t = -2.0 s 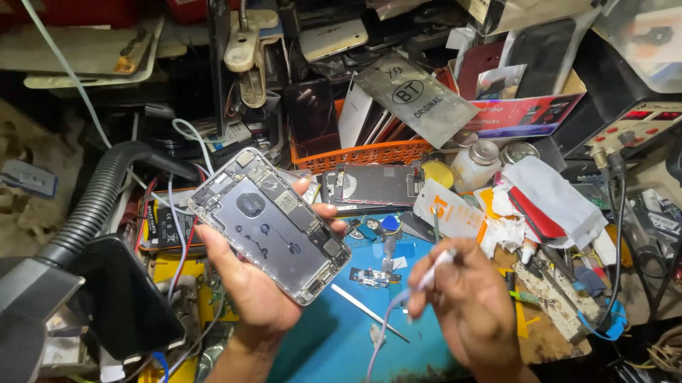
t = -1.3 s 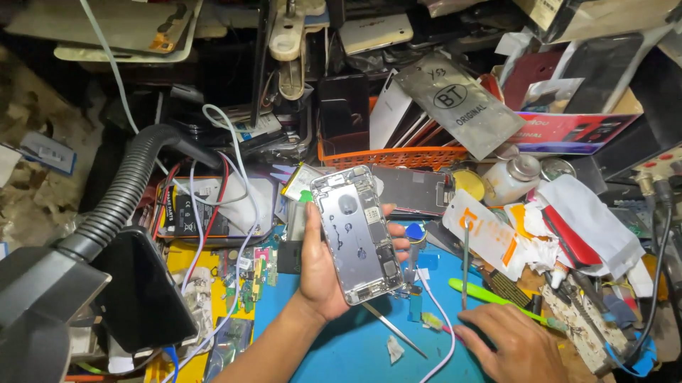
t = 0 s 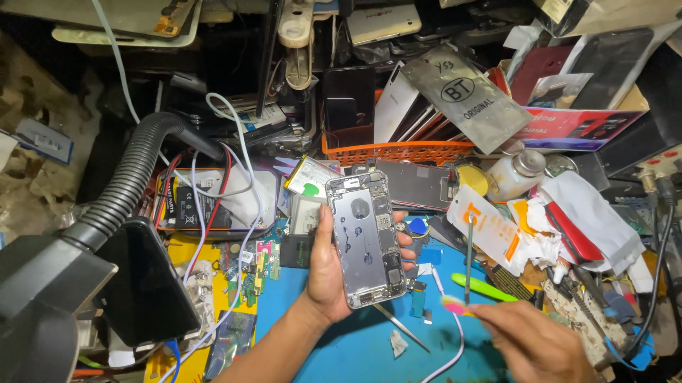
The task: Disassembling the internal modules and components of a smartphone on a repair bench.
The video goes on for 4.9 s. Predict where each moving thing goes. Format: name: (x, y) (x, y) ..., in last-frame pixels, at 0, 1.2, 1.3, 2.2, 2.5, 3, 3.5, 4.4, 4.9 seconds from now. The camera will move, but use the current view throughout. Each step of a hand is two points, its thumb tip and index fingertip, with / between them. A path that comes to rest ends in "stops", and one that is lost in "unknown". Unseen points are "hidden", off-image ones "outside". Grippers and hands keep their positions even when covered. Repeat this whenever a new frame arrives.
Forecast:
opened silver phone housing: (365, 239) (411, 269) (430, 273) (478, 283) (465, 308) (397, 343) (383, 332) (439, 346) (442, 353)
pink toothbrush: (480, 314) (481, 338) (488, 354) (569, 370) (553, 348) (474, 309) (454, 309) (543, 336) (550, 357)
left hand: (323, 207)/(402, 216) (364, 282)/(431, 231) (384, 285)/(450, 235) (430, 281)/(499, 244) (407, 339)/(480, 266) (425, 316)/(404, 322) (399, 301)/(397, 311) (457, 317)/(471, 311) (462, 326)/(474, 322)
right hand: (493, 331)/(472, 309) (482, 346)/(469, 328) (492, 365)/(475, 344) (552, 359)/(523, 333) (522, 330)/(520, 316) (450, 314)/(447, 277) (459, 324)/(432, 295) (553, 346)/(527, 320) (521, 355)/(497, 330)

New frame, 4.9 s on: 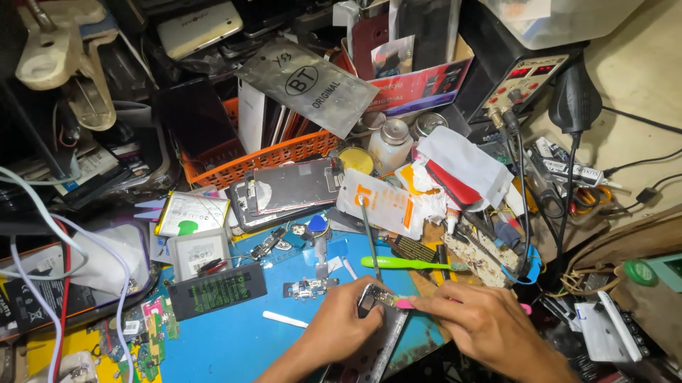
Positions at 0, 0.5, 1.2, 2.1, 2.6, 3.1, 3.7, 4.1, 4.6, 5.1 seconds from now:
opened silver phone housing: (370, 340) (370, 339) (368, 339) (362, 320) (360, 290) (347, 303) (350, 286) (357, 297) stops
pink toothbrush: (458, 306) (441, 304) (436, 280) (424, 288) (419, 270) (355, 265) (341, 276) (381, 254) (387, 249) (379, 265)
left hand: (381, 307)/(392, 298) (381, 307)/(392, 299) (377, 309)/(391, 301) (371, 284)/(381, 273) (349, 257)/(357, 229) (322, 266)/(333, 250) (323, 271)/(328, 246) (327, 266)/(333, 238) (332, 267)/(340, 245) (332, 271)/(341, 245)
right hand: (437, 313)/(410, 299) (434, 310)/(413, 297) (419, 286)/(414, 270) (418, 296)/(394, 279) (406, 265)/(397, 241) (357, 274)/(336, 252) (343, 284)/(317, 264) (360, 265)/(338, 251) (368, 262)/(337, 248) (351, 278)/(329, 263)

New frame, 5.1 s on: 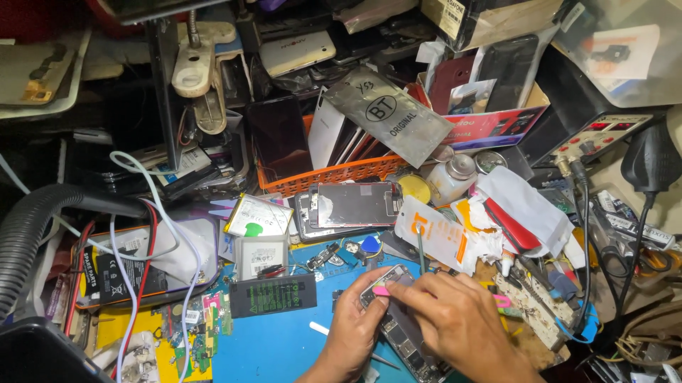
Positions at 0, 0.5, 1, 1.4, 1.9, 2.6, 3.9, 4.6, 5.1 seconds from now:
opened silver phone housing: (405, 328) (410, 324) (404, 333) (398, 337) (402, 344) (405, 345) (402, 345) (392, 346) (393, 344)
pink toothbrush: (439, 296) (453, 288) (462, 268) (470, 291) hidden hidden (444, 288) stops
left hand: (385, 293)/(394, 269) (389, 294)/(396, 266) (383, 288)/(392, 269) (388, 292)/(397, 278) (392, 297)/(404, 284) (393, 305)/(407, 288) (398, 304)/(404, 292) (395, 301)/(394, 290) (396, 298)/(393, 291)
right hand: (406, 303)/(387, 286) (425, 291)/(402, 265) (459, 266)/(445, 248) (431, 297)/(423, 286) (413, 300)/(415, 292) (413, 296)/(421, 295) (409, 300)/(411, 290) (408, 301)/(408, 295) (407, 300)/(407, 294)

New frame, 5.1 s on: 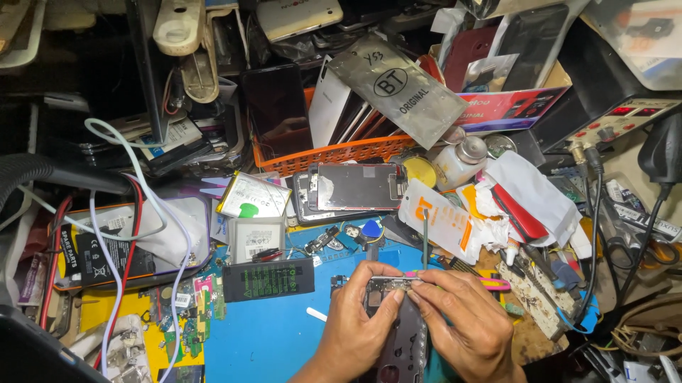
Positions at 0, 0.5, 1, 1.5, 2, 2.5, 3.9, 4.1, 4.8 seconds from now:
opened silver phone housing: (397, 336) (389, 322) (345, 285) (315, 274) (339, 284) (377, 311) (387, 326) stops
metal tweezers: (319, 315) (339, 324) (359, 334) (380, 343) (441, 329) (435, 281) (405, 276) (413, 280) (399, 268)
left hand: (401, 289)/(399, 281) (387, 275)/(395, 265) (331, 237)/(333, 220) (301, 221)/(298, 205) (324, 234)/(330, 215) (367, 266)/(380, 249) (383, 279)/(393, 262) (385, 278)/(395, 262) (379, 271)/(392, 260)
right hand: (414, 292)/(415, 286) (453, 253)/(440, 243) (452, 282)/(435, 270) (366, 350)/(372, 333) (440, 330)/(440, 323) (412, 286)/(399, 262) (398, 279)/(392, 269) (402, 278)/(398, 268) (388, 279)/(393, 272)

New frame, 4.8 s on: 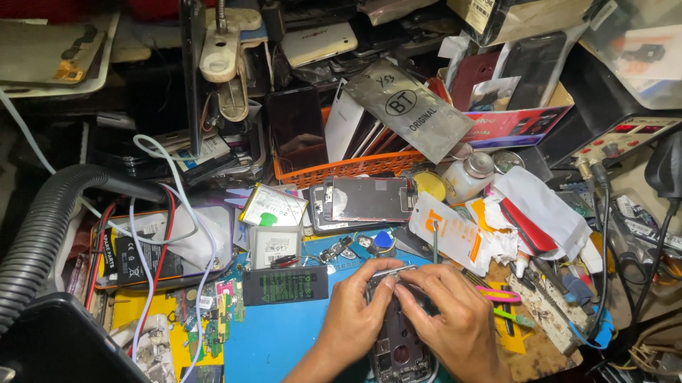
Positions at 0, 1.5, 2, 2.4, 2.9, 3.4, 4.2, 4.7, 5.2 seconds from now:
opened silver phone housing: (401, 330) (401, 326) (403, 332) (404, 334) (408, 341) (403, 341) (404, 341) (403, 309) (402, 291)
metal tweezers: (410, 272) (440, 284) (474, 293) (476, 299) (464, 299) (456, 297) (473, 299) hidden hidden
left hand: (391, 279)/(403, 269) (392, 279)/(408, 272) (390, 275)/(402, 269) (393, 279)/(406, 274) (401, 290)/(416, 286) (409, 297)/(416, 289) (406, 296)/(415, 287) (406, 287)/(408, 276) (405, 279)/(404, 272)
right hand: (399, 285)/(405, 279) (424, 282)/(425, 288) (468, 289)/(461, 279) (468, 290)/(465, 281) (429, 302)/(434, 276) (424, 295)/(425, 285) (456, 298)/(449, 283) (436, 291)/(435, 271) (440, 275)/(435, 257)

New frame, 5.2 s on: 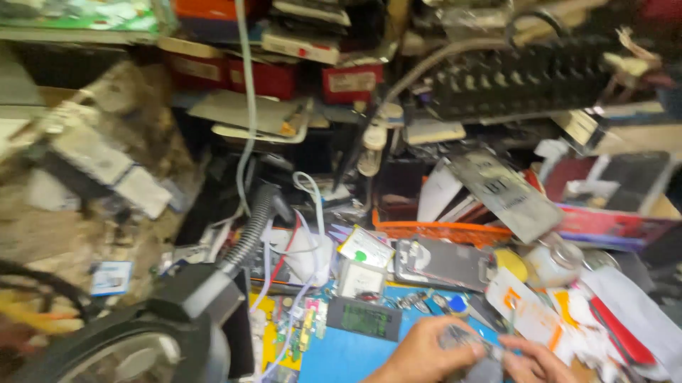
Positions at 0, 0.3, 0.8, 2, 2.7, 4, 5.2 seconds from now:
opened silver phone housing: (472, 356) (447, 367) (443, 377) outside (447, 345) outside outside
pink toothbrush: (538, 379) (538, 379) (534, 376) (508, 353) outside outside outside
left hand: (478, 345)/(476, 339) (448, 314)/(436, 324) (445, 335)/(451, 323) (439, 330)/(445, 319) (427, 315)/(432, 298) (463, 380)/outside outside
right hand: (511, 357)/(506, 338) (562, 370)/(547, 352) (513, 376)/(516, 363) (488, 346)/(480, 325) outside/(498, 372) (479, 370)/(478, 359) outside/(500, 363)

